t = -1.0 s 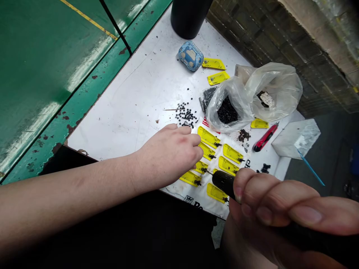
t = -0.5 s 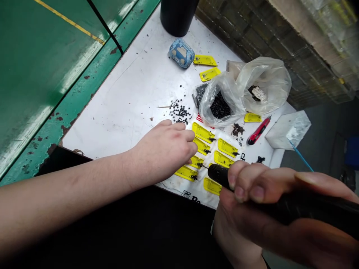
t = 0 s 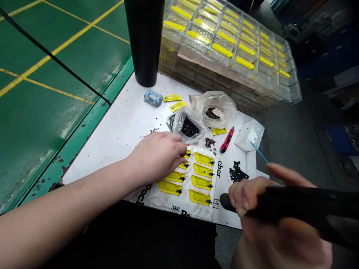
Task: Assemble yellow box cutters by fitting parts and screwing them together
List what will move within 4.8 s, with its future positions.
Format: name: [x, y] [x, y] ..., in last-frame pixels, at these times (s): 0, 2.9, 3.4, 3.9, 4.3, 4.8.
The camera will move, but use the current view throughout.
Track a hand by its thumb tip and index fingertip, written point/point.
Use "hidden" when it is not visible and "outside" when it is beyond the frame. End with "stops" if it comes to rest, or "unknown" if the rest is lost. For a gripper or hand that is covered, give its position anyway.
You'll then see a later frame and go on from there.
black electric screwdriver: [294, 208] hidden [229, 206] [196, 222] [201, 214] [205, 229]
left hand: [184, 157]/[178, 157] [172, 195]/[167, 189] [169, 190]/[166, 189] [168, 188]/[164, 190] [168, 188]/[164, 190] [172, 190]/[165, 189]

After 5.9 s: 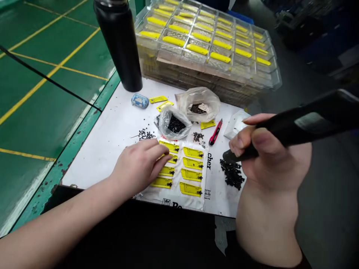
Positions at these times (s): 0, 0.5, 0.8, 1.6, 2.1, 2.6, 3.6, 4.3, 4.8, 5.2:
black electric screwdriver: [294, 129] [310, 126] [291, 126] [285, 129] [279, 140] [285, 147] hidden [245, 128] [239, 127] [237, 128]
left hand: [169, 155]/[166, 154] [180, 123]/[177, 126] [179, 122]/[174, 125] [178, 121]/[176, 123] [202, 146]/[199, 149] [207, 157]/[206, 158] [209, 157]/[210, 159] [193, 151]/[188, 153] stops
right hand: [252, 130]/[249, 122] [270, 131]/[260, 121] [263, 131]/[254, 122] [266, 133]/[257, 123] [349, 144]/[291, 125] outside/[314, 132] unknown

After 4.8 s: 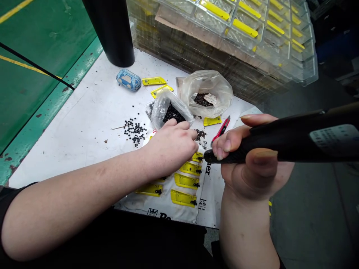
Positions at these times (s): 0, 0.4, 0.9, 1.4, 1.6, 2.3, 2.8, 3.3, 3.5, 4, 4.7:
black electric screwdriver: [286, 140] [281, 141] [274, 157] [269, 154] [266, 156] [265, 161] [318, 163] outside [358, 162] hidden hidden
left hand: [190, 153]/[183, 154] [190, 153]/[183, 154] [190, 154]/[184, 152] [189, 153]/[184, 152] [189, 151]/[183, 152] [190, 150]/[185, 152] [189, 155]/[183, 153] [180, 122]/[174, 122] [175, 120]/[171, 122] [199, 148]/[196, 149] [211, 168]/[204, 168]
right hand: [255, 153]/[249, 121] [257, 155]/[247, 125] [261, 170]/[250, 155] [256, 161]/[248, 150] [251, 156]/[246, 149] [251, 156]/[249, 154] [309, 171]/[290, 140] [280, 149]/[281, 134] [269, 150]/[279, 134] [351, 182]/[328, 149] unknown

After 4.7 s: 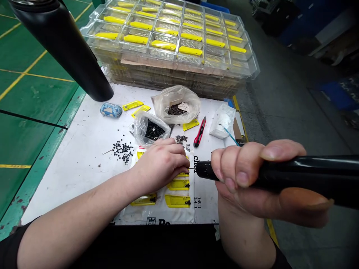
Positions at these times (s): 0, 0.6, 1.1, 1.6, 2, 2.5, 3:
black electric screwdriver: [280, 176] [265, 185] [243, 173] [211, 160] [202, 162] [200, 168] [191, 169]
left hand: [190, 168]/[187, 168] [191, 173]/[191, 175] [188, 177]/[187, 171] [176, 173]/[173, 170] [175, 170]/[172, 170] [175, 169]/[173, 169] [175, 166]/[172, 170]
right hand: [318, 213]/[275, 166] [326, 218]/[300, 172] [278, 190]/[249, 161] [200, 173]/[197, 153] [195, 173]/[192, 154] [197, 176]/[194, 157] [189, 179]/[186, 160]

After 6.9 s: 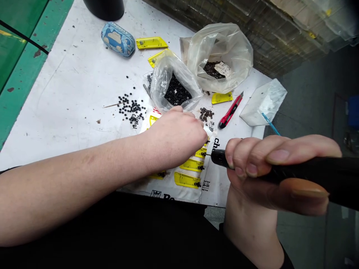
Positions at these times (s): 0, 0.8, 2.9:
left hand: [191, 142]/[188, 145] [191, 147]/[188, 144] [209, 187]/[201, 180]

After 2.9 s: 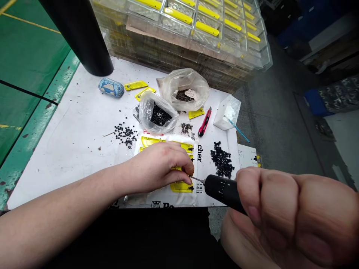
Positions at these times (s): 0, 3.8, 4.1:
black electric screwdriver: [286, 211] [235, 187] [234, 189]
left hand: [194, 183]/[189, 179] [184, 173]/[176, 174] [184, 170]/[176, 173]
right hand: [316, 249]/[330, 262] [250, 208]/[253, 209] [252, 218]/[245, 201]

